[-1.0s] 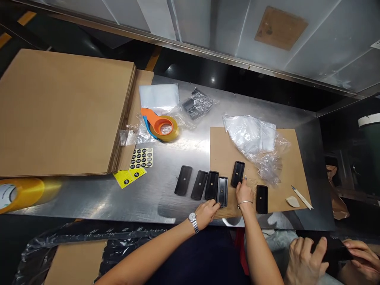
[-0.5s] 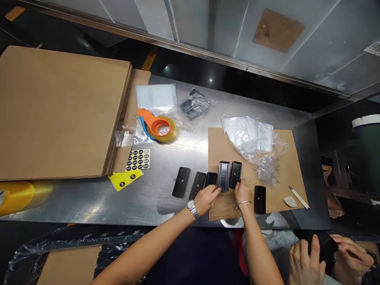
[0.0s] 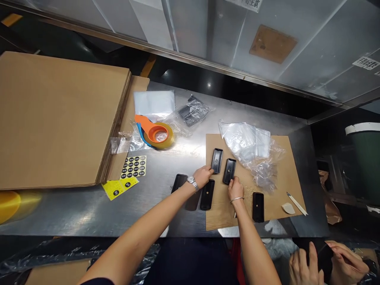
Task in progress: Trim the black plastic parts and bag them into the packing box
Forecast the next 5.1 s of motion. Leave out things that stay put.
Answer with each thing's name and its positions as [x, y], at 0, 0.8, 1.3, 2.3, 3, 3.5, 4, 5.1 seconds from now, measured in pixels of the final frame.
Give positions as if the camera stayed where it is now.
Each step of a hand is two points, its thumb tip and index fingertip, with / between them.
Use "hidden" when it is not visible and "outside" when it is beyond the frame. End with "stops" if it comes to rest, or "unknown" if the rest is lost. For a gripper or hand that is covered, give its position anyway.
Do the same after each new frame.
black plastic part: [207, 195] [207, 195] [207, 195] [207, 195] [207, 197] [209, 212] [213, 216] [221, 212]
small clear plastic bag: hidden hidden hidden hidden [178, 226] [190, 226] [210, 276] [235, 246]
left hand: [213, 175]/[213, 174] [204, 182]/[208, 177] [229, 177]/[232, 174] [210, 193]/[209, 192] [188, 189]/[193, 185] [200, 189]/[203, 185] [211, 203]/[214, 199] [212, 223]/[216, 224]

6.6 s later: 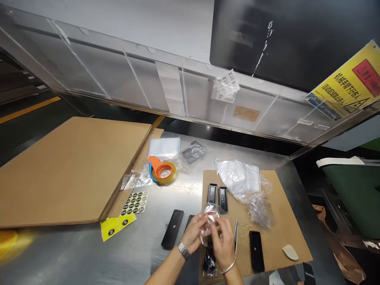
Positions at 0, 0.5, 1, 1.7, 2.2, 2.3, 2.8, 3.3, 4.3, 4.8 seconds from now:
black plastic part: [189, 225] [189, 225] [189, 225] [189, 225] [188, 236] [195, 233] [198, 240] [197, 239] [192, 237] [197, 233]
small clear plastic bag: [210, 221] [195, 236] [191, 241] [190, 224] [175, 217] [175, 208] [180, 216] [195, 231] [192, 237] [197, 232]
left hand: [211, 215]/[213, 213] [194, 233]/[199, 227] [187, 234]/[190, 225] [182, 235]/[185, 228] [175, 220]/[178, 218] [177, 219]/[179, 217] [187, 228]/[190, 223] [193, 235]/[198, 231] [195, 237]/[192, 227] [196, 238]/[191, 227]
right hand: [214, 225]/[212, 219] [206, 228]/[207, 232] [201, 234]/[204, 238] [188, 238]/[190, 242] [193, 240]/[193, 241] [198, 238]/[197, 241] [204, 238]/[205, 245] [204, 237]/[204, 235] [193, 267]/[186, 255] [252, 187]/[253, 186]

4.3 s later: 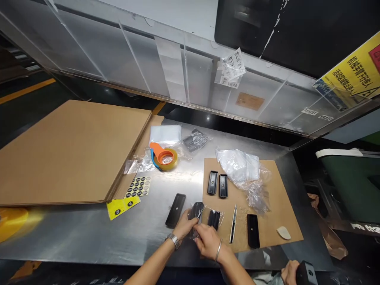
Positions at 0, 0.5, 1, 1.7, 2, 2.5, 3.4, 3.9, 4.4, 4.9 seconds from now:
black plastic part: [175, 211] [175, 211] [175, 211] [175, 211] [175, 211] [175, 211] [173, 210] [174, 227] [176, 222] [166, 261]
small clear plastic bag: [195, 217] [199, 214] [199, 210] [195, 220] stops
small clear plastic bag: hidden [253, 179] [255, 178] [207, 203] [199, 208] [196, 207] [161, 199] [171, 201] [172, 215] [168, 254]
left hand: [198, 217]/[195, 209] [198, 219]/[193, 209] [195, 212]/[193, 204] [205, 197]/[206, 195] [198, 203]/[200, 200] [198, 208]/[197, 215] [149, 208]/[153, 204] [162, 209]/[166, 208] [175, 221]/[180, 219] [161, 257]/[169, 254]
right hand: [196, 242]/[190, 232] [252, 175]/[254, 174] [255, 174]/[257, 175] [213, 207]/[212, 199] [211, 203]/[211, 210] [196, 212]/[201, 215] [173, 214]/[176, 218] [182, 223]/[185, 232] [188, 222]/[187, 220] [174, 240]/[178, 249]

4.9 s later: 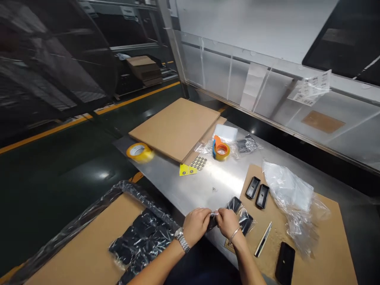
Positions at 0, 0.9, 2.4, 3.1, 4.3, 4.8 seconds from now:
black plastic part: [245, 222] [245, 222] [245, 222] [245, 222] [198, 230] [138, 262]
black plastic part: [233, 207] [233, 207] [229, 209] [166, 231] hidden hidden
black plastic part: [213, 220] [86, 267] hidden hidden hidden hidden
small clear plastic bag: [245, 222] [245, 222] [245, 222] [245, 222] [197, 231] [137, 263]
small clear plastic bag: [233, 207] [233, 207] [228, 209] [166, 229] hidden hidden
small clear plastic bag: [213, 218] [87, 267] hidden hidden hidden hidden
left hand: [211, 215]/[215, 218] [95, 257]/[94, 261] [151, 216]/[141, 208] [165, 229]/[169, 225] [141, 230]/[143, 224] unknown
right hand: [218, 212]/[218, 221] [172, 248]/[174, 245] [228, 208]/[239, 209] [171, 250]/[178, 230] [198, 234]/[204, 224] [144, 273]/[149, 254]

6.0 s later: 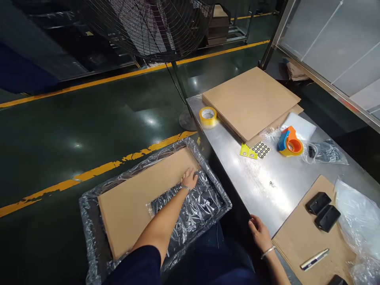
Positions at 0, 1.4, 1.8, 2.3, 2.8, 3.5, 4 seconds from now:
black plastic part: [318, 203] [318, 203] [318, 203] [322, 201] [326, 203] stops
small clear plastic bag: hidden hidden hidden hidden [375, 251] [375, 245] [324, 215]
left hand: [196, 176]/[193, 170] [275, 221]/[281, 210] [297, 217]/[300, 214] [298, 205]/[296, 201] [292, 202]/[287, 198] [335, 219]/[326, 218] [326, 208]/[326, 208]
right hand: [250, 221]/[249, 216] [278, 220]/[274, 215] [312, 220]/[307, 219] [311, 205]/[315, 212] [377, 250]/outside [372, 244]/[361, 243] [343, 233]/[341, 228]

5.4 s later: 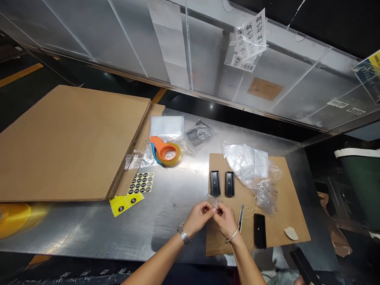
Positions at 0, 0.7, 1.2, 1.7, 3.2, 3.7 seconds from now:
black plastic part: [229, 184] [229, 184] [217, 204] [207, 213] [209, 219] [208, 217]
small clear plastic bag: [214, 205] [204, 199] [194, 188] [187, 193] [207, 218] [207, 216]
left hand: [213, 206]/[210, 210] [196, 201]/[200, 197] [191, 199]/[193, 196] [194, 204]/[196, 201] [210, 243]/[215, 244] unknown
right hand: [212, 210]/[215, 214] [215, 202]/[216, 199] [226, 204]/[225, 205] [214, 216]/[212, 222] [230, 221]/[226, 219] [260, 172]/[262, 171]

